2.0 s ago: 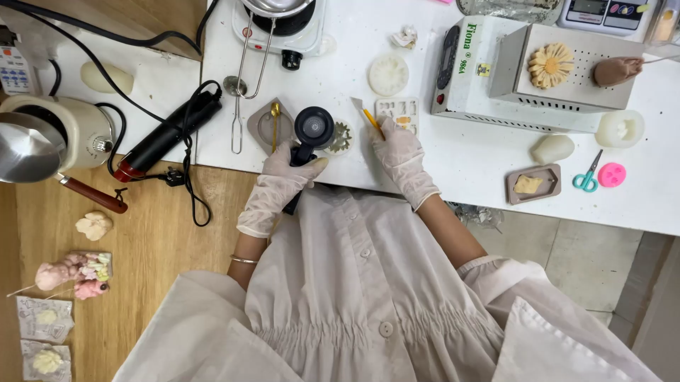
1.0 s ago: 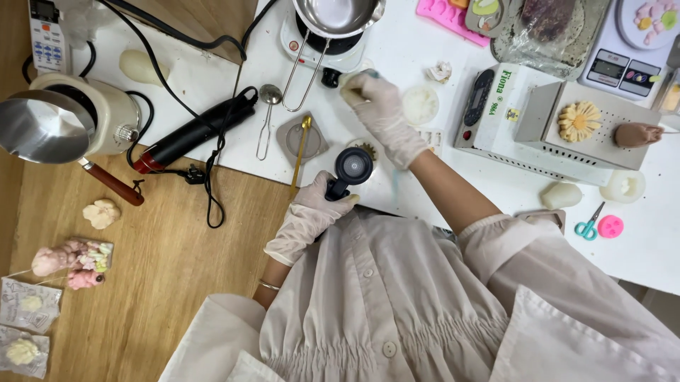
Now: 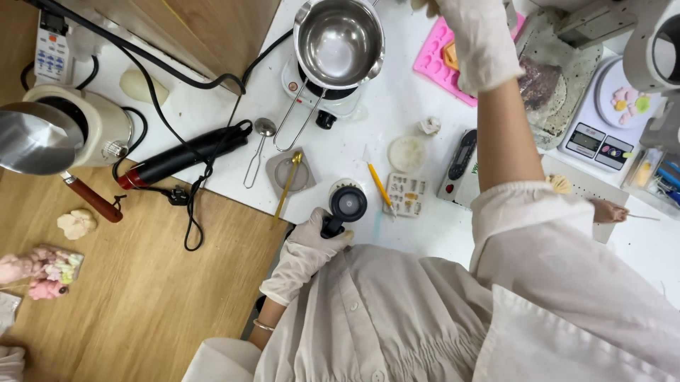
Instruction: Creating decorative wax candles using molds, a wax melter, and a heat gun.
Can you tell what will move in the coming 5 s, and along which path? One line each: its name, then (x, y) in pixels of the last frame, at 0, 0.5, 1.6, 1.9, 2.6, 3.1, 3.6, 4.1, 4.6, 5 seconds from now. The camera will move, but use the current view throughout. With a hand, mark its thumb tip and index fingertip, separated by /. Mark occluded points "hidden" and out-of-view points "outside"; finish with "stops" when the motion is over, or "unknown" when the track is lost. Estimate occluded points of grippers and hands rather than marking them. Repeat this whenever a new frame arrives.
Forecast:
black handheld fan: (346, 207) (342, 200) (417, 238) (386, 244) (392, 238) stops
round white mold with green wax leaf: (345, 186) (345, 186) (345, 186) (345, 186) (358, 198) stops
left hand: (350, 233)/(328, 221) (351, 233)/(337, 219) (376, 278)/(377, 254) (349, 243)/(337, 199) (357, 233)/(342, 181) (359, 233)/(340, 181) (361, 234)/(341, 180) (362, 234)/(341, 181) (366, 235)/(344, 183) (367, 230)/(346, 181)

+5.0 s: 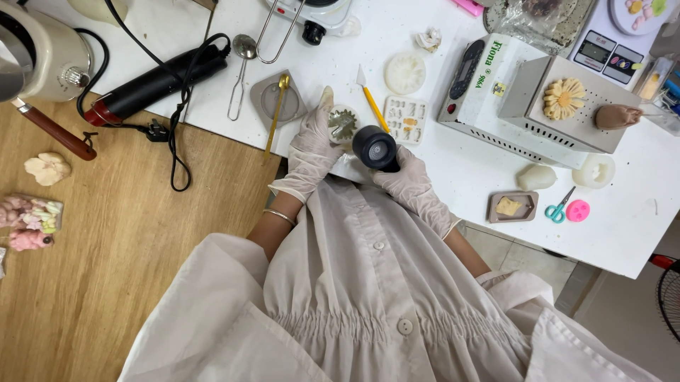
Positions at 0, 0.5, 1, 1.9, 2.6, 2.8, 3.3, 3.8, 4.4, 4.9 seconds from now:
black handheld fan: (375, 149) (379, 145) (374, 154) (363, 153) (364, 148) (363, 154) (353, 152) (358, 156) (371, 175) (401, 185)
round white mold with green wax leaf: (341, 124) (341, 123) (343, 127) (340, 132) (335, 133) (334, 134) (336, 134) (337, 138) (341, 139) (382, 139)
left hand: (351, 144)/(324, 88) (352, 147)/(323, 90) (326, 130)/(358, 86) (341, 159)/(325, 92) (345, 150)/(326, 92) (345, 154)/(322, 93) (343, 157)/(323, 110) (343, 163)/(324, 101) (351, 157)/(327, 95) (384, 162)/(383, 98)
right hand: (372, 172)/(383, 154) (375, 169)/(385, 152) (375, 176)/(385, 156) (363, 169)/(377, 151) (370, 169)/(379, 150) (366, 169)/(377, 148) (359, 170)/(370, 151) (364, 177)/(373, 158) (371, 198)/(379, 168) (394, 207)/(407, 185)

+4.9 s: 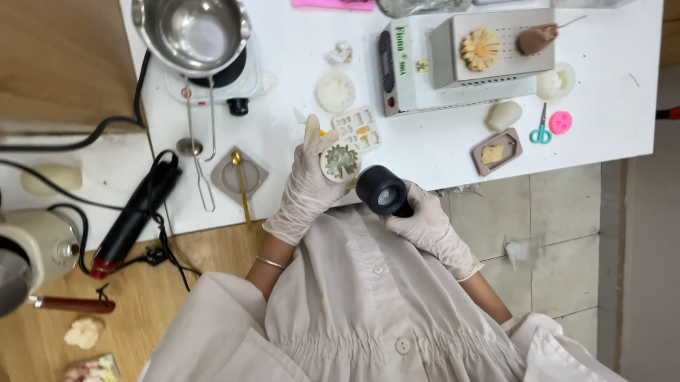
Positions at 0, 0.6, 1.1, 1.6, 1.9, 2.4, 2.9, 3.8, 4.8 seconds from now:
black handheld fan: (382, 191) (518, 145) (599, 98) (607, 96) (614, 93) (609, 84) (606, 69) (581, 89) (561, 79)
round white mold with green wax leaf: (340, 162) (501, 95) (588, 73) (585, 74) (583, 59) (562, 48) (582, 42) (593, 42) (593, 42)
brown rose candle: (535, 39) (535, 39) (535, 39) (535, 39) (535, 39) (535, 39) (535, 39) (535, 39) outside
left hand: (356, 178)/(321, 127) (489, 128)/(473, 44) (566, 99)/(559, 24) (572, 98)/(561, 31) (571, 86)/(567, 26) (561, 73)/(536, 26) (567, 83)/(550, 32) (554, 20)/outside (564, 20)/outside
right hand: (384, 215)/(389, 187) (513, 171)/(518, 148) (592, 122)/(588, 109) (608, 120)/(600, 107) (612, 119)/(606, 105) (605, 110)/(600, 97) (600, 94)/(594, 84) (580, 112)/(576, 91) (555, 105)/(567, 76)

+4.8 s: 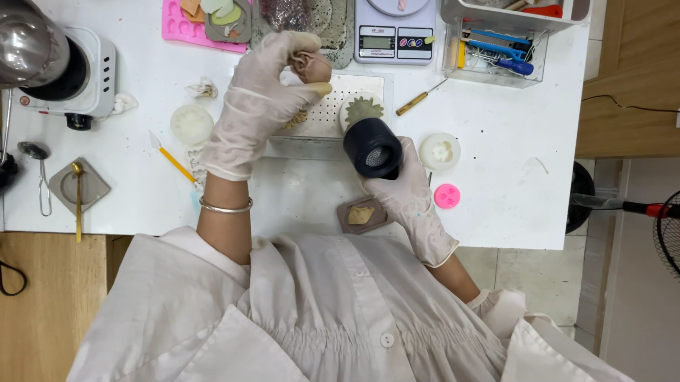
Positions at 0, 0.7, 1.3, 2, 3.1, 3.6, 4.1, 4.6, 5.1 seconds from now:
black handheld fan: (373, 150) (400, 168) (405, 175) (403, 175) (401, 174) (401, 173) (400, 173) (401, 169) (400, 163)
brown rose candle: (312, 69) (322, 152) (321, 157) (318, 145) (304, 147) (306, 141) (300, 145) (309, 142) (278, 142)
left hand: (325, 94)/(320, 53) (302, 113)/(352, 93) (351, 149)/(348, 104) (354, 129)/(334, 78) (307, 112)/(331, 83) (309, 111)/(333, 88) (299, 115)/(332, 99) (309, 115)/(347, 102) (281, 119)/(310, 96)
right hand: (362, 175)/(383, 147) (381, 199)/(400, 163) (385, 203)/(405, 169) (388, 204)/(403, 172) (385, 203)/(402, 171) (383, 202)/(400, 172) (382, 202)/(401, 170) (387, 198)/(402, 166) (388, 188)/(402, 162)

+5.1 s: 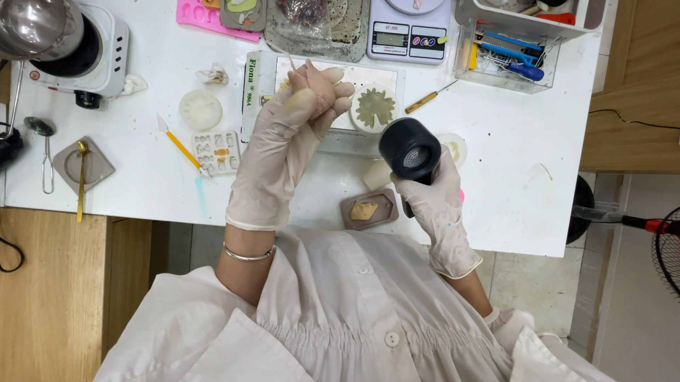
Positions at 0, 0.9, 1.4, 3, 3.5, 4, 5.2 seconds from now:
black handheld fan: (409, 152) (386, 137) (399, 156) hidden hidden hidden (519, 110)
brown rose candle: (312, 88) (308, 99) (327, 110) (16, 325) (2, 335) outside outside
yellow daisy candle: (296, 90) (296, 90) (296, 90) (296, 90) (296, 90) (296, 90) (392, 72)
left hand: (301, 90)/(329, 73) (335, 118)/(311, 72) (355, 127)/(327, 70) outside outside outside (409, 104)/(391, 26)
right hand: (396, 176)/(411, 152) (378, 165)/(392, 138) (388, 179)/(403, 154) unknown

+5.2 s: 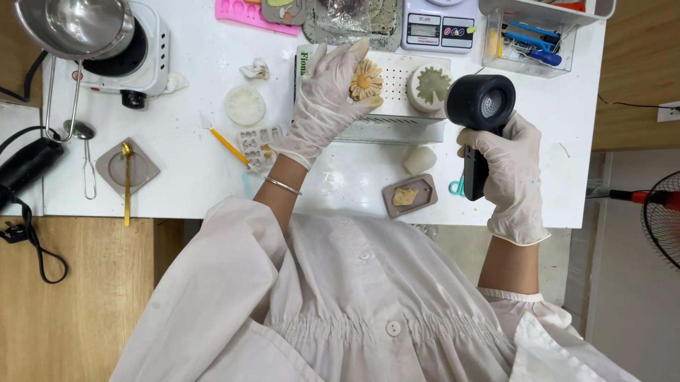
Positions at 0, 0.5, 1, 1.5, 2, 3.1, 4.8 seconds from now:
yellow daisy candle: (364, 80) (335, 88) (268, 128) (210, 161) (175, 176) (156, 160) outside
left hand: (381, 109)/(361, 37) (360, 107)/(329, 50) (272, 143)/(260, 76) (210, 128)/(211, 98) (197, 144)/(180, 103) (161, 140)/(162, 104) outside
right hand: (464, 137)/(469, 122) (461, 134)/(464, 126) (465, 140)/(469, 133) (461, 132)/(468, 125) (455, 131)/(459, 124) (453, 125)/(459, 115) unknown

